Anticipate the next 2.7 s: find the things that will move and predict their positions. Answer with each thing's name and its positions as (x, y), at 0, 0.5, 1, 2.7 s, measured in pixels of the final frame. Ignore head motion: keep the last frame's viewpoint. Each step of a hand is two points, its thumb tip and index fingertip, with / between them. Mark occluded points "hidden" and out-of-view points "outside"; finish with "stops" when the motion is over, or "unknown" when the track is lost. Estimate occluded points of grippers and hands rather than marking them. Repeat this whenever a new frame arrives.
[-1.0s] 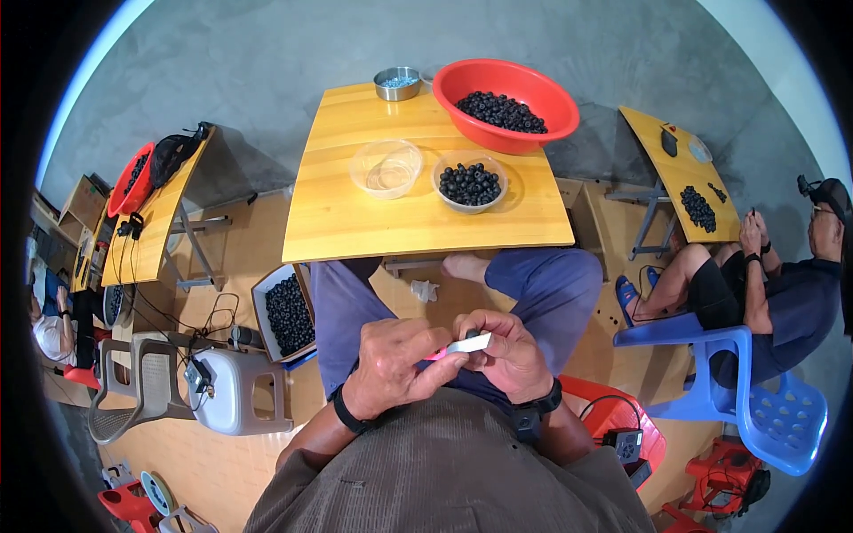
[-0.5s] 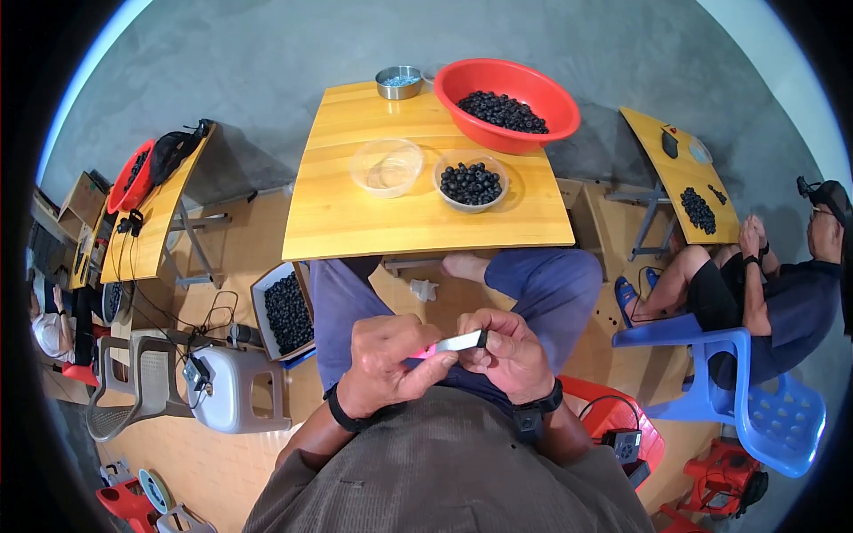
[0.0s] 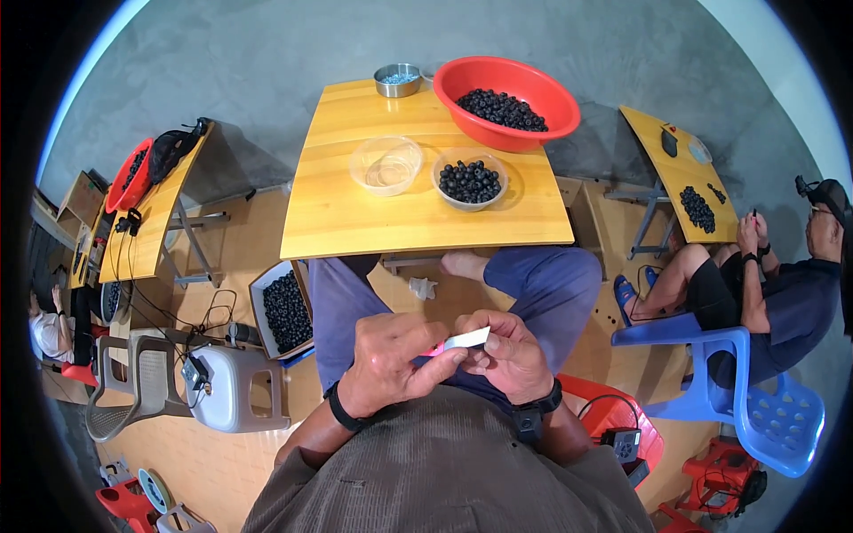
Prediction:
small knife with pink handle: (457, 342) (454, 333) (464, 333) (455, 319)
left hand: (459, 354)/(440, 344) (456, 347)/(438, 339) (461, 348)/(447, 336) (460, 332)/(448, 325)
right hand: (494, 339)/(467, 341) (492, 336)/(464, 336) (495, 335)/(471, 329) (585, 275)/(573, 268)

